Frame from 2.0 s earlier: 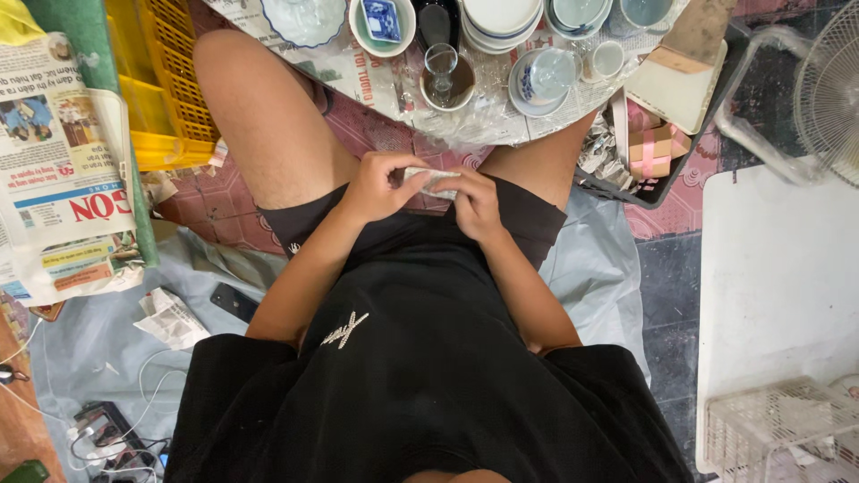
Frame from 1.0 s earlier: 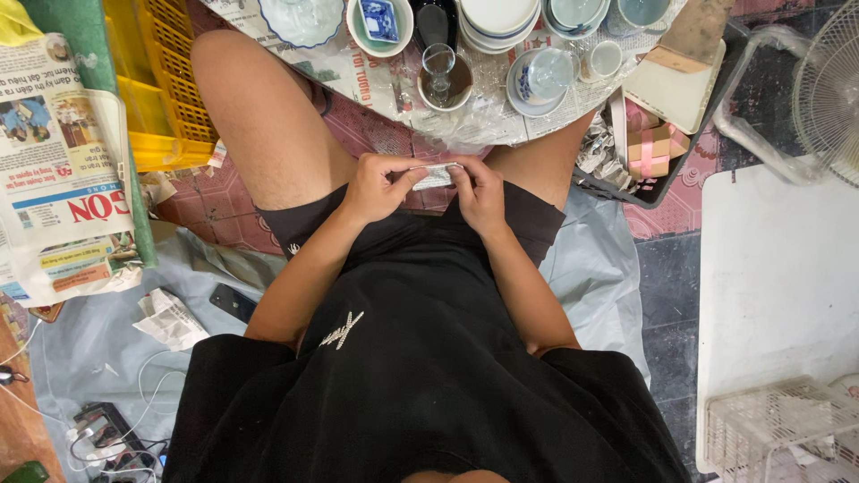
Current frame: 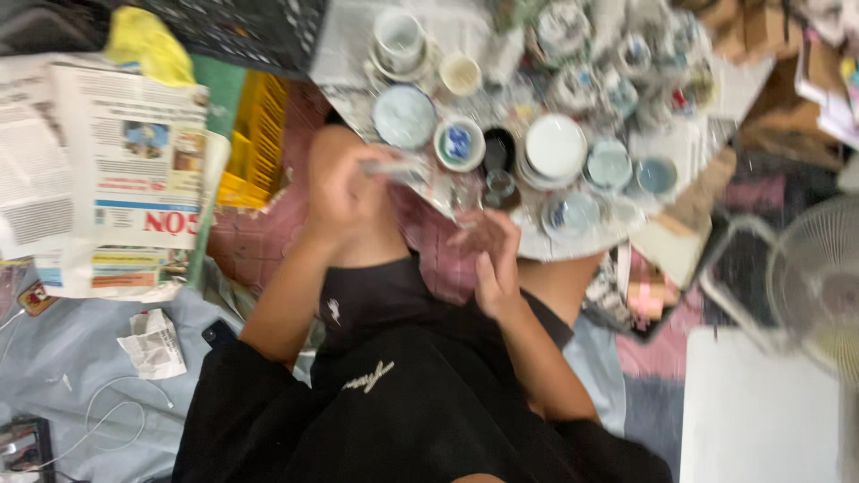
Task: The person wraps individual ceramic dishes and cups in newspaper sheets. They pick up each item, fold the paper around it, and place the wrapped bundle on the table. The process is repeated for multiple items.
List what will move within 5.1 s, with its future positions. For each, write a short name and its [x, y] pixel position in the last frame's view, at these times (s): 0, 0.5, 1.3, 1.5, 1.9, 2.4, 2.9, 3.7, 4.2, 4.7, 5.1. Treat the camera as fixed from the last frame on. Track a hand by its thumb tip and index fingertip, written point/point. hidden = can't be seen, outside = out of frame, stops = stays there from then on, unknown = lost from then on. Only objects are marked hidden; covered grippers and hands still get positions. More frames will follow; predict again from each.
newspaper sheet with red and blue masthead: [562, 27] [562, 27] [562, 27] [562, 27] [562, 27] [562, 27] [562, 27] outside [523, 125] [458, 256] [452, 254]
right hand: [477, 256]/[489, 212] [409, 271]/[412, 225] [424, 244]/[426, 204] [457, 228]/[460, 190] [529, 175]/[527, 145] [599, 85]/[599, 71] [580, 101]/[584, 83] [578, 23]/[584, 8] [522, 170]/[529, 146] [461, 277]/[480, 244] [460, 266]/[469, 252]

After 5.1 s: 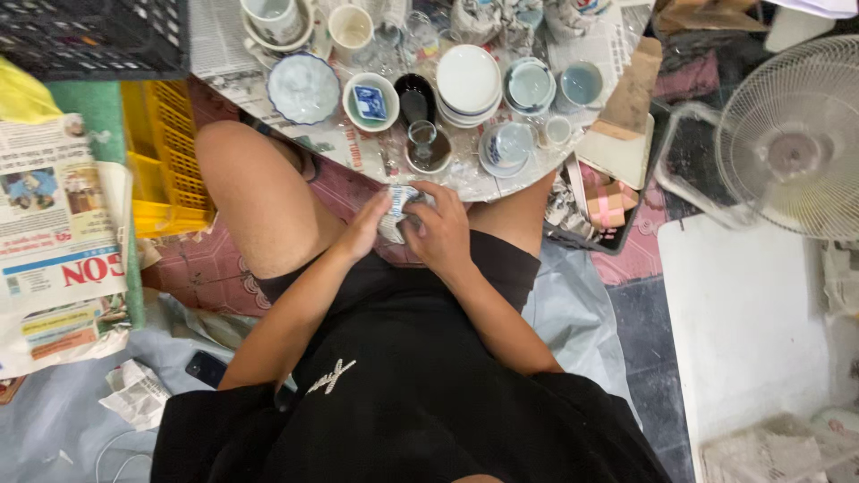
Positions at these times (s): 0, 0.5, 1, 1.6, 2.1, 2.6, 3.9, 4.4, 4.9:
newspaper sheet with red and blue masthead: [399, 215] [407, 214] [401, 208] [399, 204] [397, 189] [409, 191] [464, 247] [477, 233] [461, 231]
blue and white checkered bowl: hidden hidden hidden hidden hidden hidden [585, 128] [598, 68] [588, 79]
left hand: [385, 198]/[407, 195] [384, 192]/[411, 190] [356, 191]/[400, 181] [361, 187]/[395, 173] [356, 179]/[390, 170] [376, 191]/[376, 212] [453, 238]/[459, 215] [470, 251]/[474, 207] [478, 226]/[475, 188]
right hand: [405, 223]/[408, 206] [434, 208]/[432, 198] [441, 159]/[439, 151] [410, 234]/[422, 191] [439, 217]/[433, 206] [443, 215]/[449, 198] [599, 136]/[598, 136] [613, 79]/[612, 86] [611, 78]/[621, 83]

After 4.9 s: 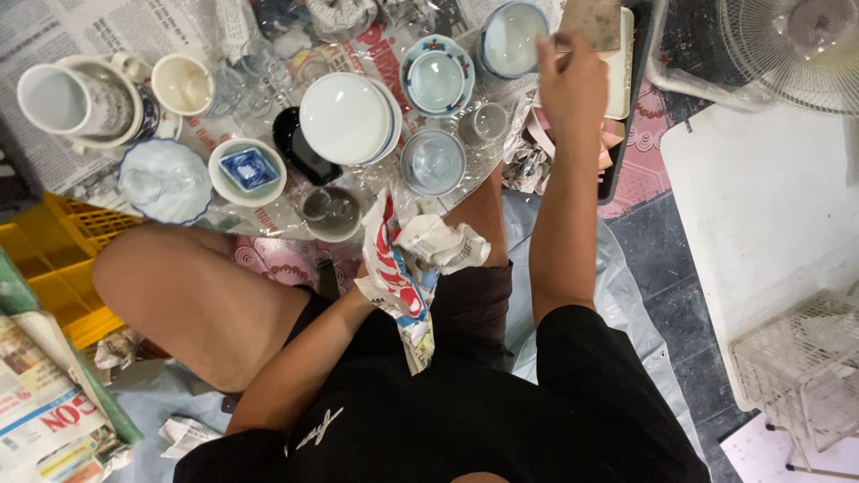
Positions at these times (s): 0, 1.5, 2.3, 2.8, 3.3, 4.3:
newspaper sheet with red and blue masthead: [409, 271] [332, 278] [313, 302] [217, 262] [308, 284] [353, 313]
left hand: [427, 260]/[416, 210] [297, 298]/[290, 285] [252, 266]/[247, 248] [237, 268]/[239, 241] [309, 290]/[323, 260] [314, 286]/[319, 277]
right hand: [546, 36]/[562, 35] [424, 252]/[427, 234] [435, 330]/[448, 212] [375, 423]/[354, 282] [370, 294]/[367, 251] [384, 319]/[399, 290]

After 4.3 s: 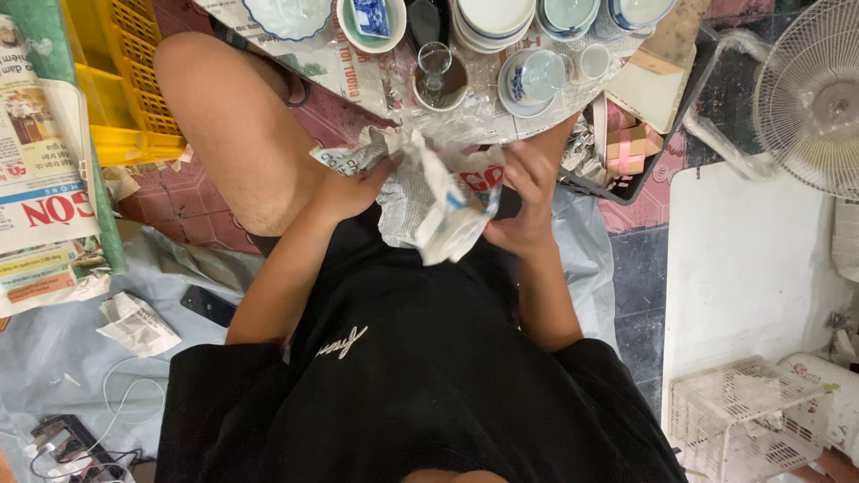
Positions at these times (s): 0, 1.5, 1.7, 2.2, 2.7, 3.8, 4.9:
newspaper sheet with red and blue masthead: [429, 192] [428, 178] [447, 196] [420, 184] [431, 211] [445, 124] [399, 156]
left hand: [392, 160]/[398, 155] [348, 113]/[348, 134] [380, 150]/[383, 141] [385, 143]/[389, 124] [403, 159]/[403, 131] [389, 177]/[414, 179] [400, 152]/[403, 142]
right hand: [460, 205]/[507, 162] [550, 141]/[569, 135] [572, 133]/[593, 124] [495, 162]/[562, 126] [451, 198]/[473, 165] [455, 161]/[468, 147] [430, 191]/[427, 159]

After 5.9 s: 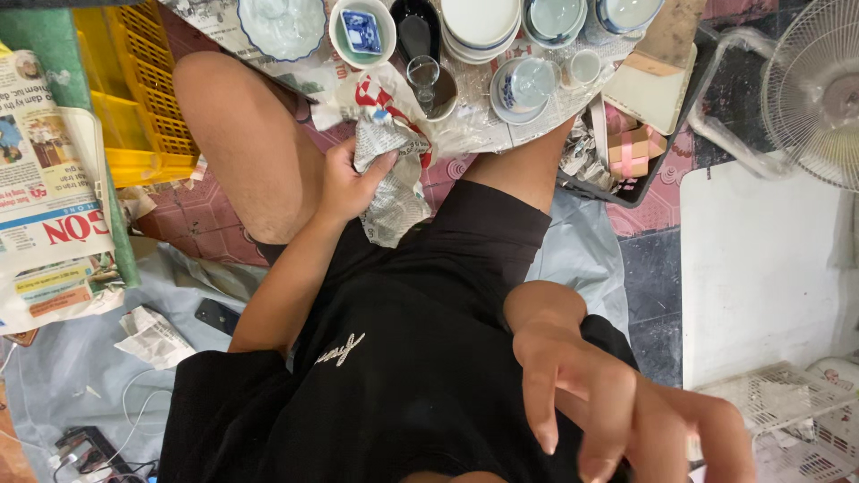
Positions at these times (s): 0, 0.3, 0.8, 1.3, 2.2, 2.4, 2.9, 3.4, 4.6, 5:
newspaper sheet with red and blue masthead: [387, 156] [389, 159] [378, 154] [391, 164] [416, 208] [418, 190] [426, 176] [421, 189] [415, 194] [415, 186]
left hand: [392, 156]/[392, 146] [395, 158]/[394, 147] [389, 157]/[389, 147] [393, 169]/[390, 150] [401, 182]/[401, 154] [379, 183]/[396, 126] [411, 182]/[411, 157] [408, 190]/[409, 174] [394, 184]/[400, 163] [398, 166]/[386, 154]
right hand: outside [697, 481]/[715, 475] [463, 349]/[472, 257] [413, 189]/[412, 174] [427, 198]/[432, 161] [431, 181]/[449, 152] [437, 178]/[441, 169] [453, 174]/[437, 150] [446, 195]/[433, 181] [426, 198]/[418, 184]

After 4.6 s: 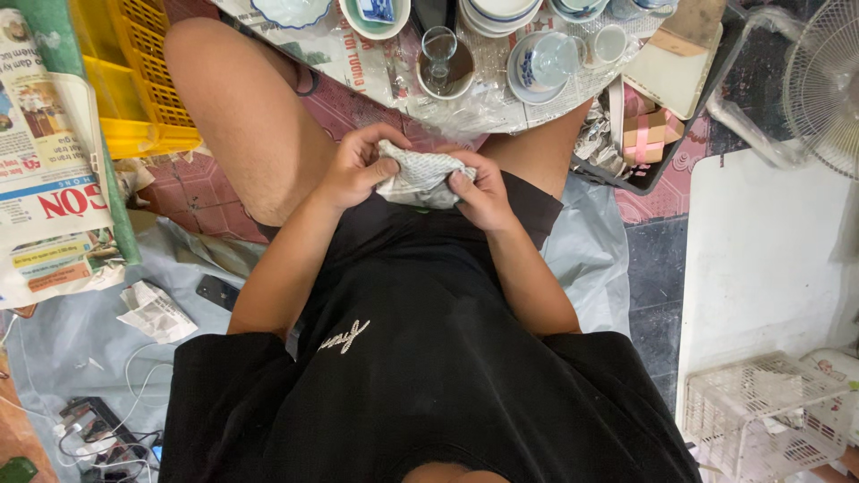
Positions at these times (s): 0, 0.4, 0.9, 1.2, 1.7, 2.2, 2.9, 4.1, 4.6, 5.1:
newspaper sheet with red and blue masthead: [421, 177] [422, 169] [429, 152] [427, 177] [435, 165] [416, 154] [416, 175] outside hidden hidden
left hand: [400, 166]/[407, 144] [405, 148]/[392, 134] [430, 175]/[420, 129] [420, 192]/[430, 156] [430, 173]/[426, 138] [412, 160]/[412, 130] [398, 189]/[416, 168] outside outside unknown
right hand: [454, 179]/[440, 164] [433, 181]/[425, 167] [433, 168]/[439, 133] [432, 202]/[421, 138] [443, 159]/[445, 139] [427, 156]/[429, 137] [427, 179]/[425, 140] [326, 191]/[307, 125] [305, 175]/[282, 122] [322, 166]/[300, 119]

